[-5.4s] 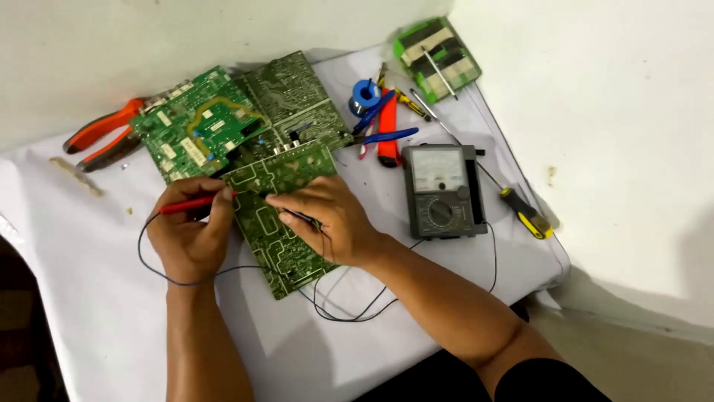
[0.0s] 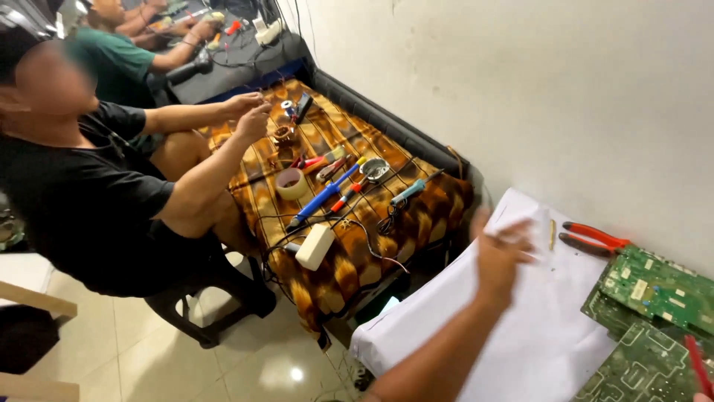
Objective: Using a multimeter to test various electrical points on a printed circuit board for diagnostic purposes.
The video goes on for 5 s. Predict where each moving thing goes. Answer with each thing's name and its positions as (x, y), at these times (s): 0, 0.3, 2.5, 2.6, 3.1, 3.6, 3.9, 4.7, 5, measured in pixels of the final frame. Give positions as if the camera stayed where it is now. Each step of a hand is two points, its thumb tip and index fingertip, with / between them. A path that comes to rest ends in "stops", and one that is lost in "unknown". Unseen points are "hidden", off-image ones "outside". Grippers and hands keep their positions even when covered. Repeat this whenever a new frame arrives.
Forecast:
red multimeter probe: hidden (689, 357) (617, 314) (613, 318) (618, 317) (614, 317) (618, 328) stops
left hand: (527, 240)/(488, 209) (301, 149)/(245, 136) (626, 327)/(637, 325) (618, 323)/(628, 316) (642, 326)/(647, 322) (636, 335)/(638, 330) (636, 350)/(638, 346) (627, 352)/(634, 350) (628, 353)/(637, 351)

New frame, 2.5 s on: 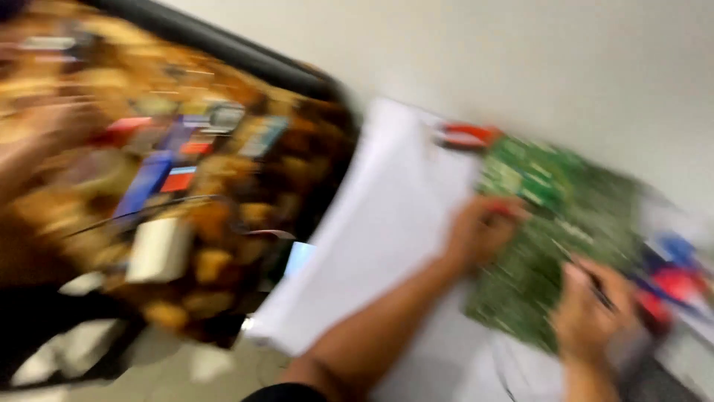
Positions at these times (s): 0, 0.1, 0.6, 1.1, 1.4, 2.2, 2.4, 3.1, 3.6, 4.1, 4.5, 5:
red multimeter probe: (504, 210) (502, 216) (507, 220) (504, 221) (508, 233) stops
black multimeter probe: (592, 283) (594, 289) (588, 282) (580, 286) (575, 291) (564, 296) (563, 297) (560, 298) (560, 295) stops
left hand: (513, 221)/(521, 216) (506, 220)/(514, 211) (528, 223)/(532, 218) (524, 234)/(525, 227) (526, 250)/(527, 244) (518, 252)/(524, 249) (519, 252)/(526, 249) (521, 253)/(528, 250) (521, 253)/(527, 250) (522, 251)/(527, 250) (522, 255)/(525, 253) (527, 256)/(529, 252)
right hand: (579, 268)/(582, 268) (578, 270)/(583, 269) (581, 274)/(581, 269) (570, 275)/(569, 269) (565, 280)/(560, 276) (551, 286)/(543, 285) (549, 287)/(543, 286) (544, 289)/(541, 287) (543, 286)/(541, 284) stops

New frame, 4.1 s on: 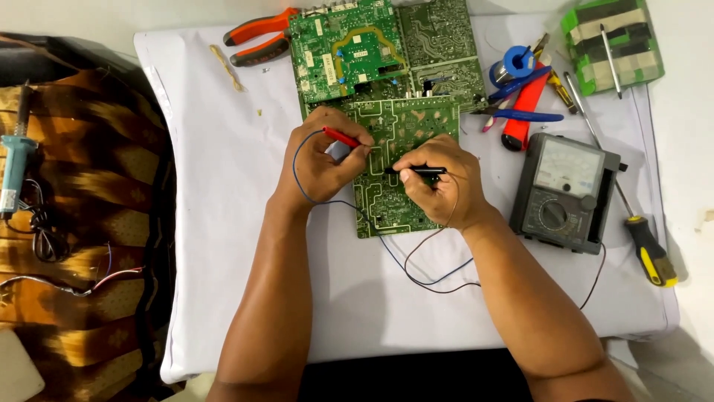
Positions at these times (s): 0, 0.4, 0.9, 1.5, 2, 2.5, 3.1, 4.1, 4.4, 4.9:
black multimeter probe: (417, 171) (420, 170) (418, 170) (419, 163) (422, 163) (423, 163) (427, 159) (417, 160) stops
left hand: (364, 146)/(367, 143) (367, 150)/(367, 146) (369, 149)/(369, 144) (368, 149)/(369, 144) (369, 151)/(366, 148) (366, 150)/(364, 149) (367, 148)/(364, 146) (371, 158)/(372, 152) stops
right hand: (399, 170)/(398, 170) (400, 168)/(398, 168) (400, 169)/(398, 167) (404, 161)/(400, 158) (406, 161)/(401, 157) (408, 162)/(402, 157) (412, 156)/(404, 151) (402, 157)/(397, 155) stops

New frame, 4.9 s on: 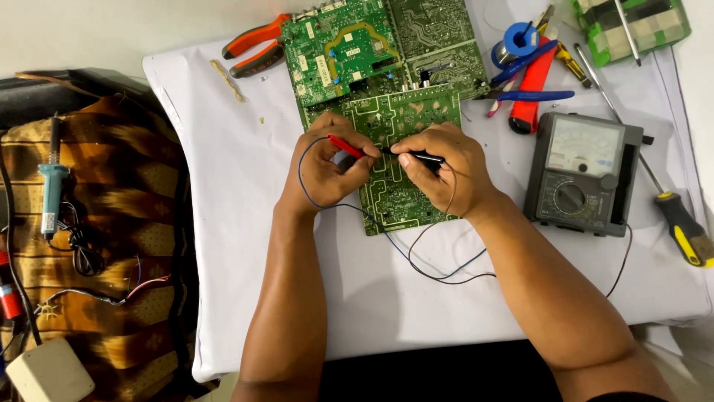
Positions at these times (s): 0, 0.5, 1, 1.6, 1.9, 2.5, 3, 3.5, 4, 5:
red multimeter probe: (348, 147) (346, 146) (345, 143) (338, 137) (333, 135) (335, 135) (333, 135) (332, 134) (331, 134) (325, 125)
left hand: (371, 158)/(374, 154) (370, 157)/(372, 152) (370, 154)/(371, 148) (365, 144)/(367, 136) (362, 141)/(363, 136) (362, 140)/(363, 134) (361, 141)/(363, 137) (356, 144)/(359, 137) (355, 140)/(358, 134) (351, 123)/(350, 114)
right hand: (400, 153)/(396, 153) (401, 153)/(395, 152) (401, 153)/(395, 152) (402, 152)/(396, 151) (406, 152)/(402, 152) (402, 159)/(398, 159) (404, 168)/(400, 170) (402, 162)/(395, 160) (397, 161)/(393, 158) (402, 147)/(392, 136)

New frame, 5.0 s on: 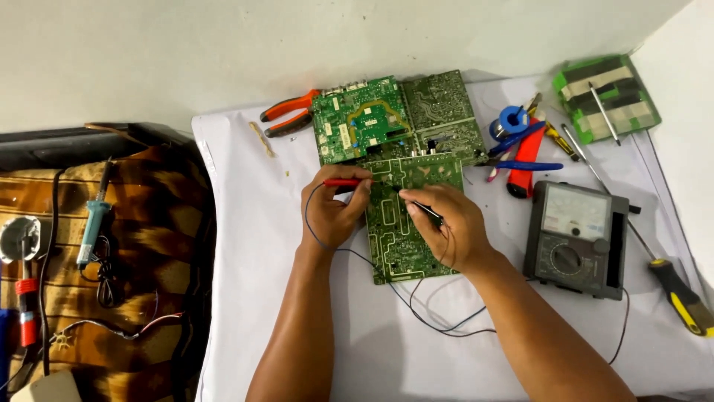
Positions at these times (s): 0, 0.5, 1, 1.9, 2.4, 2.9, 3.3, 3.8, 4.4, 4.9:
red multimeter probe: (344, 183) (343, 184) (343, 187) (369, 176) (341, 160) (342, 164) (317, 173) (297, 173) (266, 175) (316, 170)
black multimeter probe: (422, 207) (417, 205) (417, 204) (430, 206) (423, 201) (417, 196) (411, 192) (409, 194) (426, 188) (425, 187)
left hand: (366, 182)/(366, 175) (364, 183)/(363, 176) (365, 186)/(364, 180) (394, 193)/(385, 178) (356, 163)/(362, 150) (358, 171)/(358, 156) (343, 169)/(337, 158) (316, 164)/(316, 158) (274, 167)/(276, 157) (338, 162)/(338, 156)
right hand: (410, 205)/(401, 195) (409, 206)/(398, 195) (410, 207)/(399, 196) (424, 215)/(416, 198) unknown

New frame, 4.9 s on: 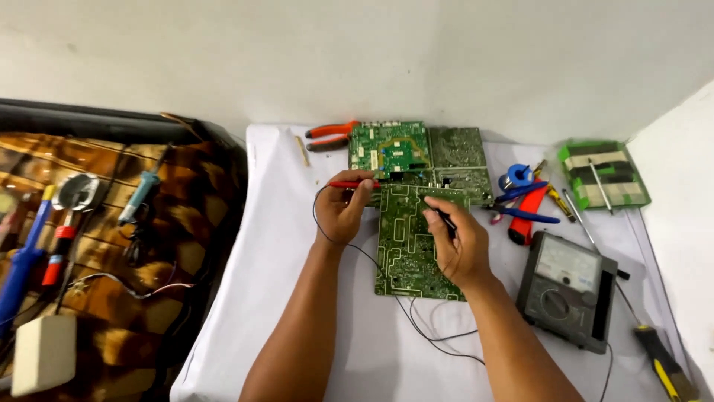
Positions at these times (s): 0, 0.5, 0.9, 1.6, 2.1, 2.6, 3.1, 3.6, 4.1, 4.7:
red multimeter probe: (350, 184) (359, 182) (368, 185) (369, 201) (371, 183) (365, 185) stops
black multimeter probe: (441, 214) (434, 214) (436, 216) (446, 238) (452, 225) (428, 220) stops
left hand: (371, 181)/(371, 177) (380, 181)/(381, 175) (388, 187)/(388, 183) (385, 204)/(390, 209) (391, 190)/(392, 181) (387, 195)/(387, 186) (385, 191)/(387, 186) (384, 187)/(387, 183) stops
right hand: (429, 212)/(424, 199) (426, 213)/(423, 203) (424, 216)/(423, 207) (437, 233)/(435, 231) (438, 219)/(442, 214) (418, 219)/(415, 212) stops

